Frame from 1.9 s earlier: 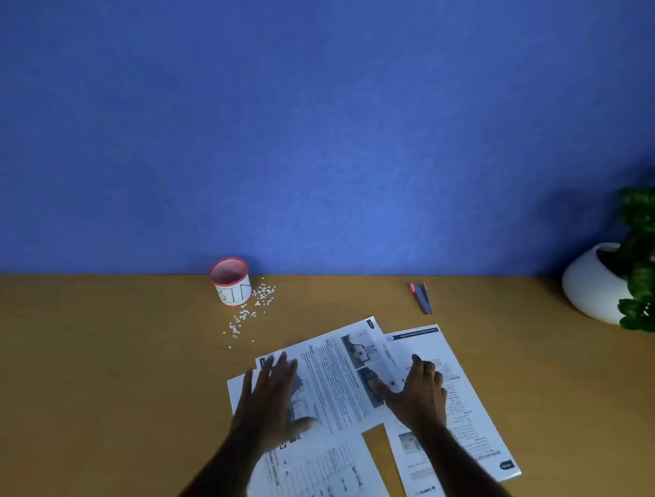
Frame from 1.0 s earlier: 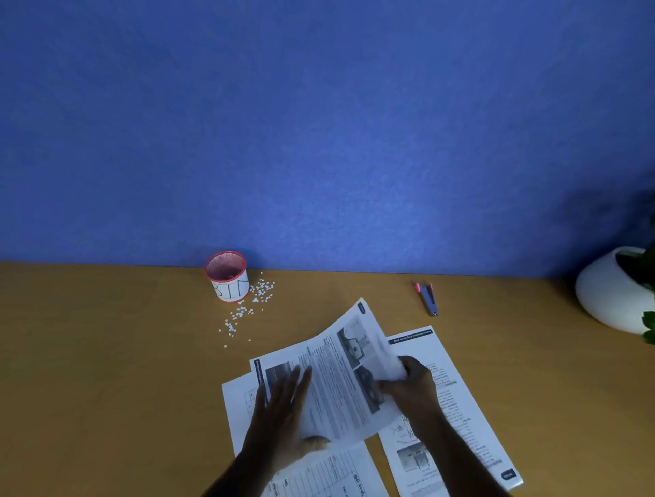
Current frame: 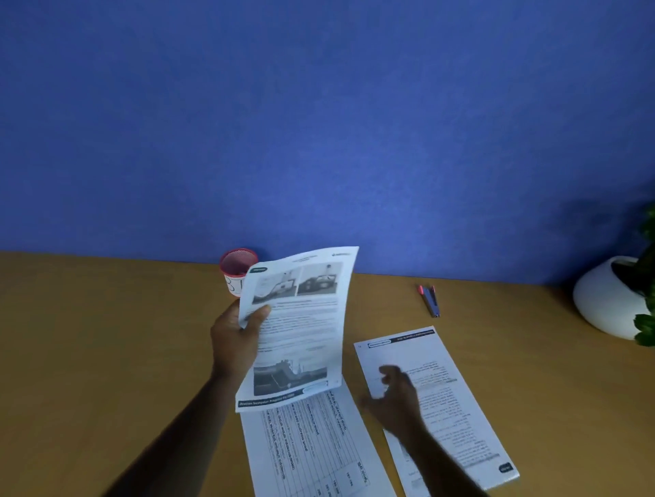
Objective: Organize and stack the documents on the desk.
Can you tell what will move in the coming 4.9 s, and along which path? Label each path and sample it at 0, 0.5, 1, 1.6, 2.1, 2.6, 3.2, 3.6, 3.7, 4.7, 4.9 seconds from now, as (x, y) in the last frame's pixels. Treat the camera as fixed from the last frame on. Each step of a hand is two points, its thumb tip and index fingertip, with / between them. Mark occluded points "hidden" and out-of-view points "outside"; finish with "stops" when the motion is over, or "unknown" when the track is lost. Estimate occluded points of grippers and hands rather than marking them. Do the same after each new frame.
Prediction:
printed sheet with three photos: (296, 330) (275, 333) (269, 337) (272, 341) (297, 437) (301, 450) (270, 439) (272, 438) (271, 438) hidden hidden
printed sheet with a table: (310, 447) (310, 435) (325, 424) (409, 320) (355, 329) (344, 350) (305, 341) (303, 340) (302, 341) (305, 433) (304, 450)
printed sheets with text and a small diagram: (434, 410) (434, 410) (434, 410) (434, 410) (434, 410) (434, 410) (436, 412) (433, 412) (432, 411) (340, 366) (337, 372)
left hand: (265, 309)/(262, 298) (243, 315)/(239, 302) (236, 319)/(231, 308) (241, 325)/(239, 319) (300, 329)/(308, 323) (304, 329)/(304, 317) (270, 325)/(270, 319) (269, 326)/(269, 319) (267, 327)/(268, 320) (286, 335)/(294, 326) (291, 313)/(314, 324)
right hand: (353, 402)/(379, 372) (332, 416)/(363, 397) (352, 400)/(363, 407) (443, 337)/(442, 338) (396, 340)/(388, 333) (386, 345)/(389, 339) (379, 407)/(412, 374) (377, 415)/(407, 374) (379, 413)/(407, 374) (371, 356)/(371, 341) (371, 365)/(368, 352)

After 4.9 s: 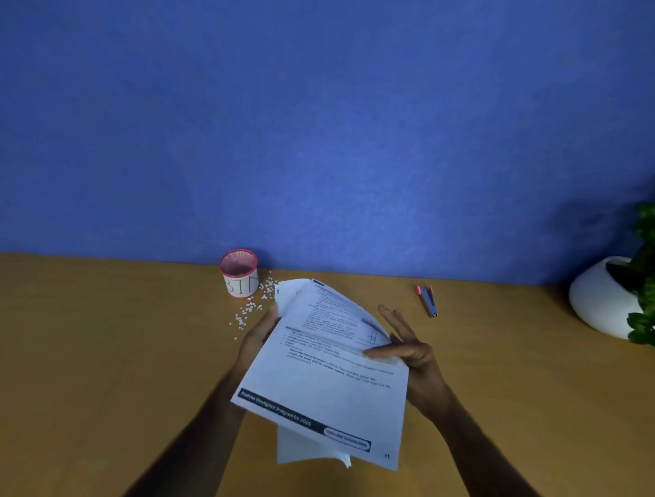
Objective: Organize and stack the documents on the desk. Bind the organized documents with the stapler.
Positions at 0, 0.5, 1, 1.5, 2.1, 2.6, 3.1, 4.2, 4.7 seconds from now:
printed sheet with a table: (302, 446) (301, 454) (300, 426) hidden hidden hidden hidden hidden hidden
printed sheets with text and a small diagram: (333, 364) (357, 358) (358, 340) (362, 318) (364, 332) (363, 333) (359, 356) (351, 331) (361, 282)
left hand: (289, 312)/(312, 323) (318, 349)/(304, 291) (309, 340)/(309, 305) (315, 328)/(308, 306) (326, 316)/(310, 296) (301, 300)/(315, 303) (301, 287)/(314, 292) (356, 295)/(351, 304) (366, 278)/(359, 290)
right hand: (368, 363)/(365, 349) (417, 330)/(377, 331) (446, 311)/(394, 317) (402, 324)/(398, 311) (404, 315)/(415, 294) (407, 316)/(396, 308) (404, 317)/(396, 311) (386, 301)/(376, 312) (424, 297)/(438, 295)

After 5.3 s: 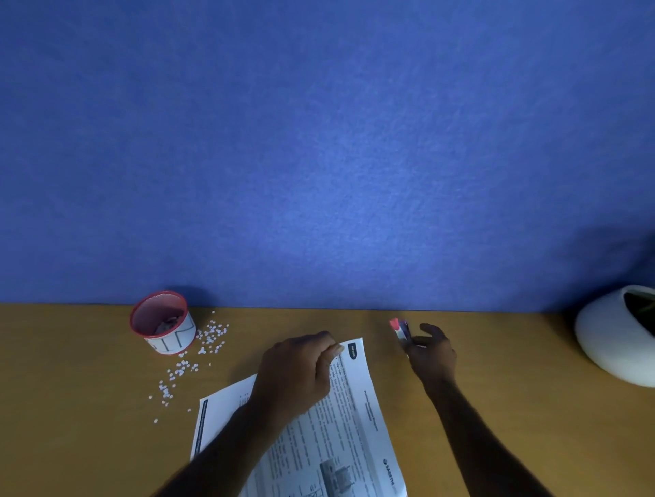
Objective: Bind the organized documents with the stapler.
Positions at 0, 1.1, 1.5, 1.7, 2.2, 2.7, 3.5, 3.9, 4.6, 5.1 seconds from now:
printed sheets with text and a small diagram: (304, 436) (297, 463) (289, 464) (288, 467) (286, 465) (288, 439) (302, 416) (309, 418) (364, 338) hidden
small blue and pink stapler: (402, 333) (387, 372) (385, 375) (387, 375) (388, 376) (409, 333) (416, 338) stops
left hand: (339, 346)/(328, 362) (350, 354)/(343, 363) (354, 364)/(350, 363) (356, 367)/(353, 365) (358, 373)/(356, 372) (327, 338)/(323, 350) (328, 328)/(324, 344) (331, 325)/(326, 338) (382, 424)/(342, 343) (311, 362)/(316, 343)
right hand: (403, 340)/(417, 331) (365, 381)/(360, 363) (361, 384)/(358, 371) (363, 385)/(360, 375) (364, 382)/(359, 373) (393, 338)/(400, 327) (410, 335)/(418, 345) (357, 351)/(356, 358) (385, 295)/(375, 293) (411, 285)/(415, 287)

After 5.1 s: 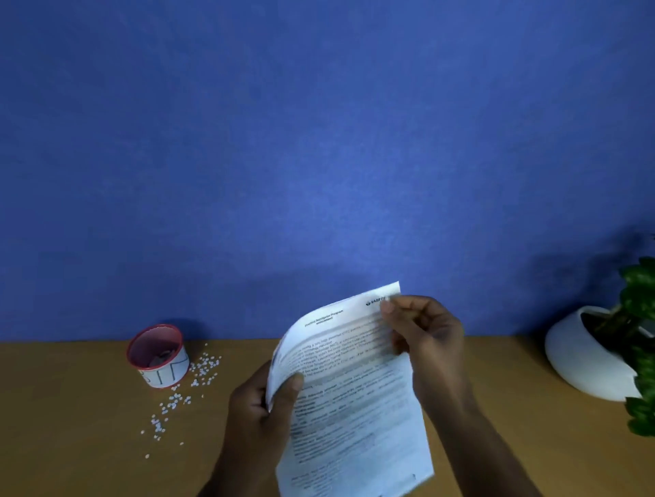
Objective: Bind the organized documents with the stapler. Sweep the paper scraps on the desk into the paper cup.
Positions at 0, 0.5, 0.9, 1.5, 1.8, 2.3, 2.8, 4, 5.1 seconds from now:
printed sheet with three photos: (353, 400) (337, 400) (339, 402) (336, 385) (343, 354) hidden hidden hidden hidden
printed sheets with text and a small diagram: hidden hidden hidden hidden hidden (339, 384) (349, 417) outside (439, 438)
left hand: (304, 376)/(308, 357) (293, 376)/(298, 365) (297, 375)/(292, 355) (286, 348)/(271, 325) (374, 414)/(323, 327) (319, 393)/(325, 347) (327, 437)/(329, 396) outside (238, 495)/(222, 490)
right hand: (386, 305)/(390, 308) (386, 309)/(386, 303) (397, 297)/(390, 308) (375, 340)/(365, 333) (365, 330)/(360, 320) (333, 342)/(335, 338) (387, 408)/(381, 405) outside/(489, 492) (347, 447)/(365, 428)

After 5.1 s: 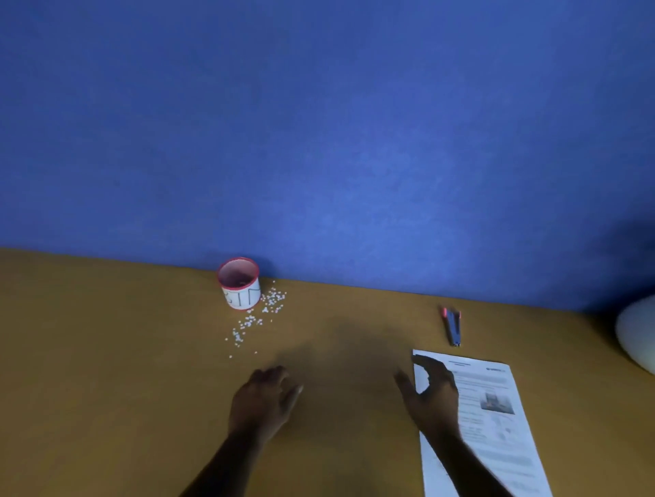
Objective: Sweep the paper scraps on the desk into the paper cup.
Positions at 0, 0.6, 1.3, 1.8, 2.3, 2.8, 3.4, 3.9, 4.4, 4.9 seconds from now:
small white paper scraps: (258, 314) (258, 314) (249, 318) (248, 323) (256, 319) (241, 330) (241, 330) (241, 329) (237, 333) (252, 323)
left hand: (300, 393)/(287, 389) (234, 374)/(197, 340) (238, 362)/(202, 329) (236, 361)/(200, 330) (237, 360)/(200, 328) (237, 361)/(200, 329) (237, 361)/(200, 328) (237, 360)/(200, 328) (238, 363)/(199, 329) (239, 377)/(201, 332)
right hand: (394, 374)/(411, 363) (277, 353)/(301, 309) (245, 318)/(265, 277) (248, 350)/(259, 300) (251, 329)/(275, 290) (238, 364)/(250, 315) (236, 360)/(252, 315) (238, 362)/(249, 316) (236, 362)/(244, 318) (227, 397)/(224, 340)

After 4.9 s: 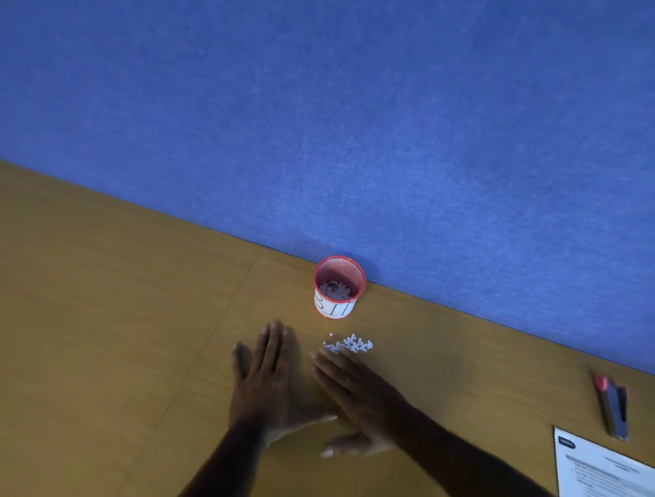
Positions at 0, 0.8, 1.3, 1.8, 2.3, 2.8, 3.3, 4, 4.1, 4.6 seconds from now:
small white paper scraps: (349, 344) (356, 342) (355, 342) (355, 342) (356, 345) (356, 347) (354, 336) (380, 293) (369, 276) (341, 278)
left hand: (334, 418)/(286, 338) (325, 416)/(284, 339) (329, 408)/(285, 338) stops
right hand: (320, 444)/(318, 363) (301, 428)/(325, 345) (324, 446)/(336, 360) (348, 444)/(338, 366) (346, 357)/(342, 335) (368, 361)/(356, 341) (366, 361)/(360, 357) (382, 298)/(381, 287) (371, 278)/(370, 269) (344, 273)/(334, 265)

